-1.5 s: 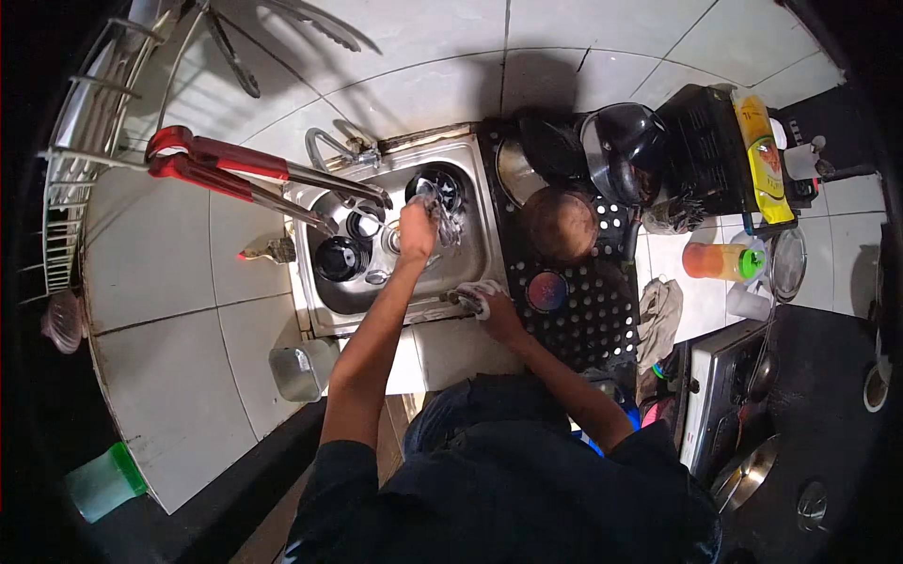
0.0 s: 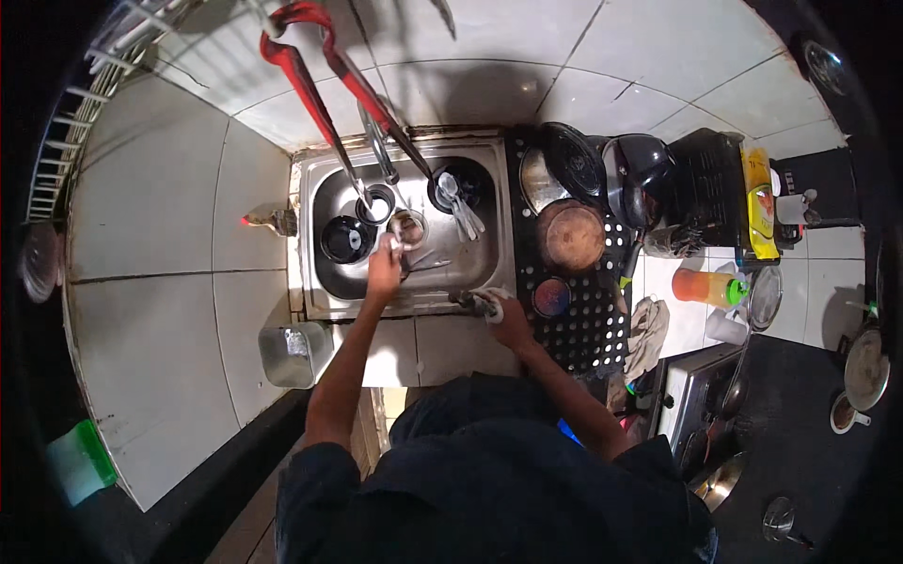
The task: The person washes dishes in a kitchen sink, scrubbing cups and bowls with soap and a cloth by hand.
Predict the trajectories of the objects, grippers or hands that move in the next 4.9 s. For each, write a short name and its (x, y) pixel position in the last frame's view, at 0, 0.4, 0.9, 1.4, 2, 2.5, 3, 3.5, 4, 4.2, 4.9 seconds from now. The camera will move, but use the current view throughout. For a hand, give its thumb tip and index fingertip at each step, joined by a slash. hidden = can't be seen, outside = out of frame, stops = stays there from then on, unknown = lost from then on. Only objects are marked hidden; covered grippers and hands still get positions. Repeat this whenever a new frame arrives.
soapy dish cloth: (478, 302) (478, 309) (480, 296) (429, 280) (426, 266) (430, 262) (421, 275) (422, 279) (427, 283) (419, 281) (437, 267)
metal spoon: (397, 251) (382, 226) (408, 266) (398, 255) (391, 246) (389, 240) (386, 251) (391, 250) (397, 253) (368, 255) (422, 280)
left hand: (399, 250)/(397, 243) (390, 223)/(377, 221) (388, 249)/(395, 247) (396, 255)/(408, 246) (395, 245)/(404, 239) (395, 245)/(404, 242) (390, 255)/(402, 248) (394, 252)/(405, 248) (410, 269)/(423, 265) (382, 261)/(396, 262) (420, 290)/(428, 292)
right hand: (486, 311)/(479, 291) (489, 322)/(479, 300) (483, 309)/(482, 288) (426, 285)/(430, 263) (420, 272)/(424, 265) (431, 266)/(432, 259) (422, 280)/(424, 274) (422, 284)/(418, 278) (429, 290)/(420, 282) (429, 289)/(429, 277) (426, 266)/(430, 264)

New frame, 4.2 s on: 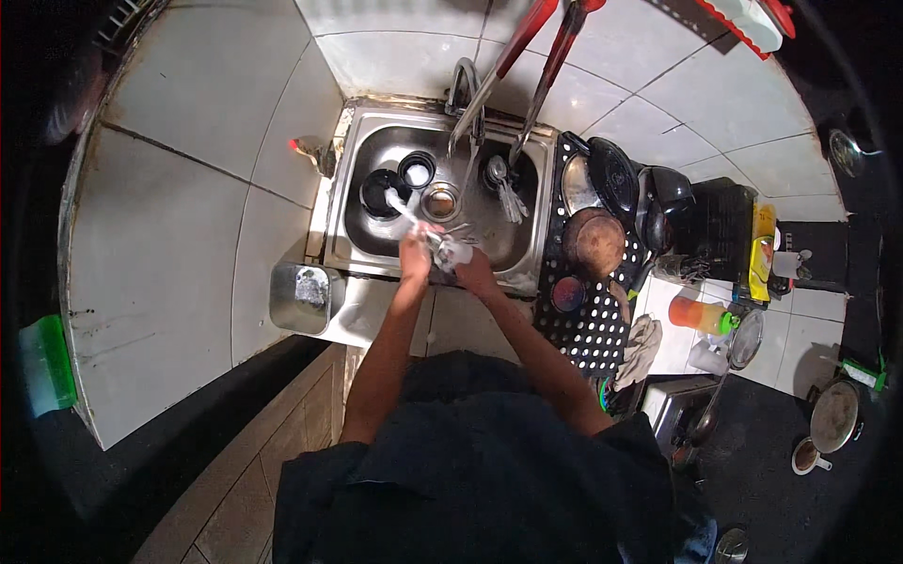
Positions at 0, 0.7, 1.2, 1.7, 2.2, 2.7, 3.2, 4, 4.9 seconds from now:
soapy dish cloth: (450, 252) (472, 243) (453, 253) (484, 229) (434, 264) (446, 238) (492, 253) (496, 257) (498, 261)
metal spoon: (408, 214) (455, 252) (438, 241) (461, 251) (390, 237) (428, 255) (484, 235) (502, 192) hidden
left hand: (420, 224)/(433, 229) (451, 261)/(457, 265) (423, 266)/(425, 257) (433, 279)/(438, 269) (403, 243)/(406, 236) (421, 266)/(431, 257) (469, 248)/(476, 228) (485, 195)/(495, 188) (432, 241)/(429, 240)
right hand: (459, 262)/(459, 251) (463, 239)/(465, 239) (456, 249)/(450, 257) (478, 223)/(475, 221) (436, 291)/(430, 267) (441, 256)/(431, 236) (485, 265)/(491, 240) (495, 274)/(492, 242) (496, 269)/(495, 248)

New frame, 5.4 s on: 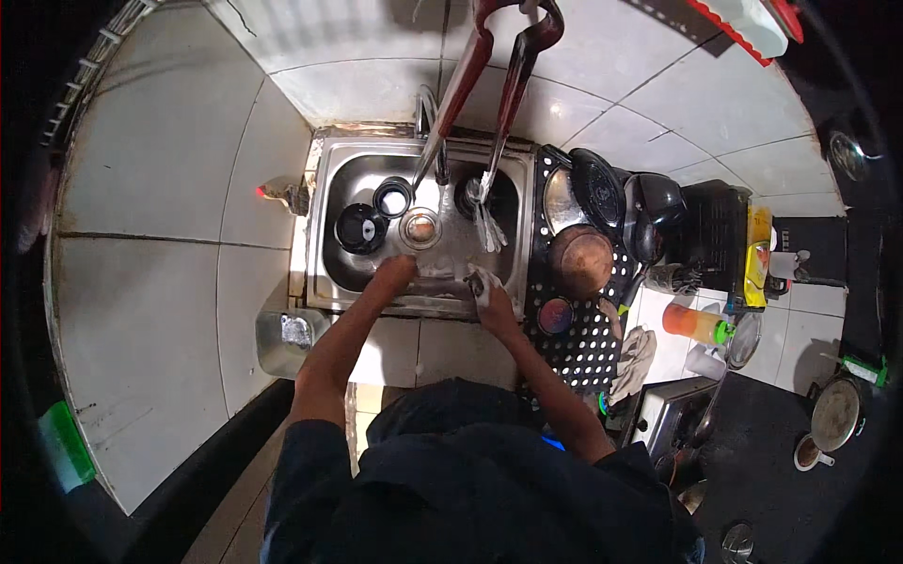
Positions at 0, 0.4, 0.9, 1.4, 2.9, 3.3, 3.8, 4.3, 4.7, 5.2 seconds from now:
soapy dish cloth: (480, 285) (486, 284) (483, 283) (429, 283) (439, 282) (447, 277) (419, 284) (436, 279) (432, 283) (423, 279)
metal spoon: (422, 271) (429, 235) (421, 228) (410, 284) (393, 242) (383, 234) (398, 245) (383, 250) (398, 264) (408, 295)
left hand: (409, 274)/(409, 273) (417, 243)/(424, 242) (418, 229)/(415, 224) (401, 289)/(403, 289) (400, 259)/(412, 253) (386, 254)/(397, 249) (395, 262)/(407, 261) (392, 264)/(400, 256) (419, 288)/(430, 281) (409, 302)/(416, 302)
right hand: (479, 289)/(476, 268) (484, 293)/(482, 271) (481, 297)/(483, 268) (434, 278)/(433, 280) (443, 300)/(432, 283) (451, 297)/(447, 281) (422, 293)/(415, 274) (436, 291)/(430, 271) (438, 297)/(425, 277) (432, 296)/(420, 278)

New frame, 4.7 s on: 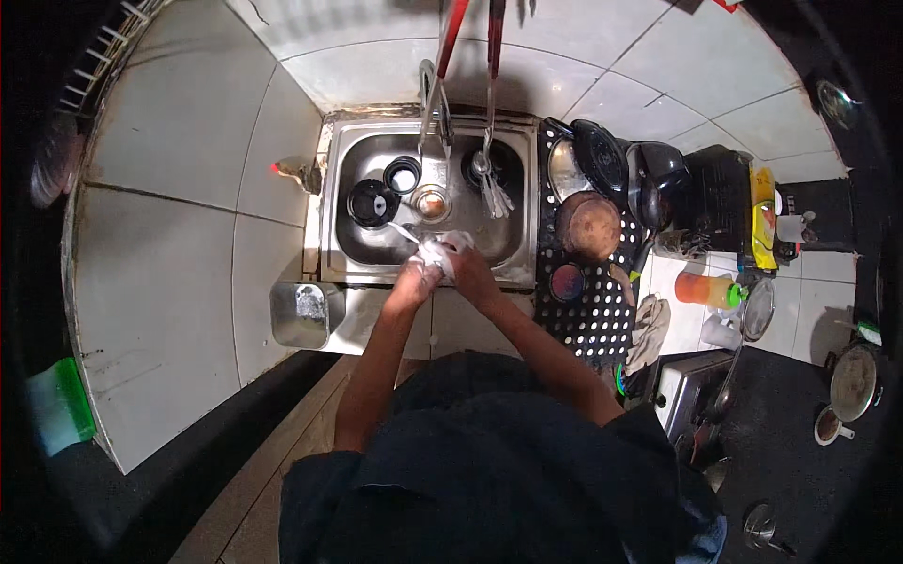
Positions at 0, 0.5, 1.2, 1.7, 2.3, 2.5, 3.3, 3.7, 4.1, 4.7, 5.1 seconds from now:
soapy dish cloth: (444, 254) (436, 250) (482, 256) (482, 256) (494, 256) (493, 257) (490, 257) (479, 258) (456, 261) (444, 266) (453, 270)
metal spoon: (411, 238) (422, 267) (486, 191) (481, 192) hidden hidden hidden hidden hidden hidden hidden
metal spoon: (422, 232) (422, 232) (422, 232) (422, 232) (422, 232) (419, 235) (424, 198) (431, 243) (434, 227) (425, 244) (454, 244)
left hand: (432, 261)/(443, 253) (422, 273)/(429, 273) (480, 192)/(478, 188) (456, 202)/(462, 197) (412, 236)/(416, 232) (409, 236)/(411, 232) (436, 205)/(430, 202) (434, 235)/(435, 238) (434, 239)/(453, 237) (424, 243)/(433, 242) (428, 288)/(437, 280)
right hand: (450, 267)/(438, 248) (445, 266)/(433, 249) (477, 262)/(477, 245) (478, 263)/(478, 246) (487, 260)/(492, 245) (486, 259)/(490, 243) (485, 260)/(488, 244) (478, 265)/(477, 250) (458, 276)/(451, 264) (451, 274)/(446, 265) (453, 259)/(443, 256)

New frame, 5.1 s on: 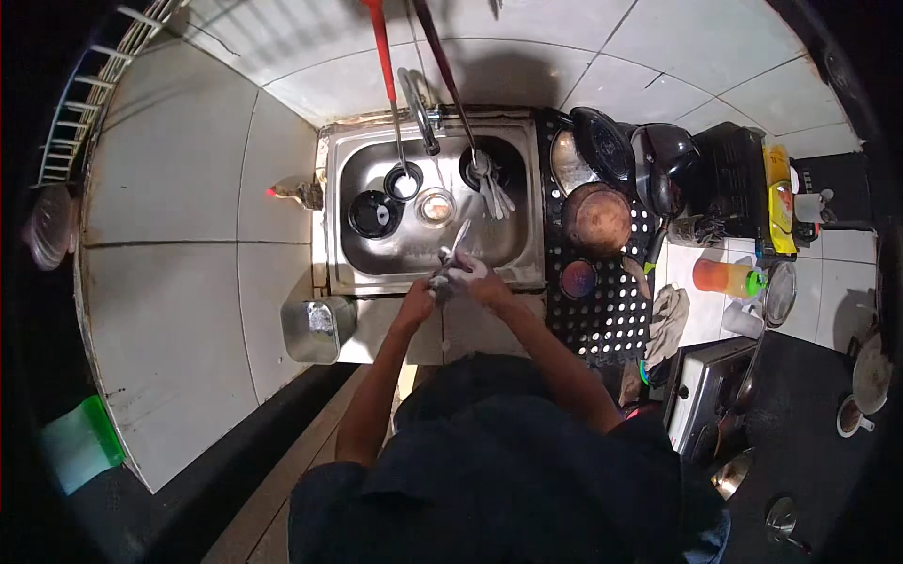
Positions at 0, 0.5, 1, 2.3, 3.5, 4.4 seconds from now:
soapy dish cloth: (457, 274) (454, 246) (471, 241) (440, 260) (503, 275) (512, 270)
metal spoon: (457, 245) (438, 277) (438, 271) (419, 274) (477, 182) hidden
left hand: (435, 293)/(443, 283) (429, 296)/(436, 306) (412, 312)/(417, 302) (417, 274)/(423, 265) (472, 188)/(468, 187) (363, 217)/(341, 215)
right hand: (456, 263)/(447, 260) (454, 236)/(449, 240) (476, 235)/(473, 234) (448, 270)/(436, 248) (497, 278)/(500, 261) (504, 280)/(506, 263)

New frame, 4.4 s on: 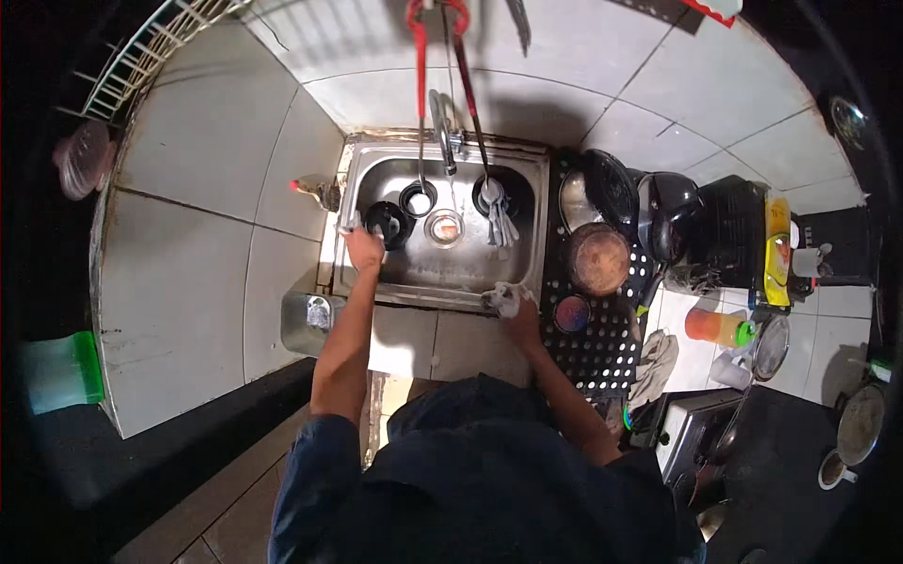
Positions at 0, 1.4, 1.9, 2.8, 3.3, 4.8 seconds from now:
soapy dish cloth: (508, 298) (506, 298) (505, 298) (497, 298) (294, 320) (456, 250)
small black bowl: (387, 224) (444, 230) (447, 229) (433, 246) (460, 260) (445, 251)
left hand: (373, 227)/(354, 222) (452, 239)/(459, 229) (452, 229)/(462, 221) (422, 261)/(416, 248) (449, 269)/(434, 249) (429, 247)/(434, 236)
right hand: (498, 306)/(503, 290) (499, 299)/(504, 287) (499, 303)/(503, 289) (488, 300)/(497, 287) (306, 333)/(289, 328) (454, 262)/(450, 249)

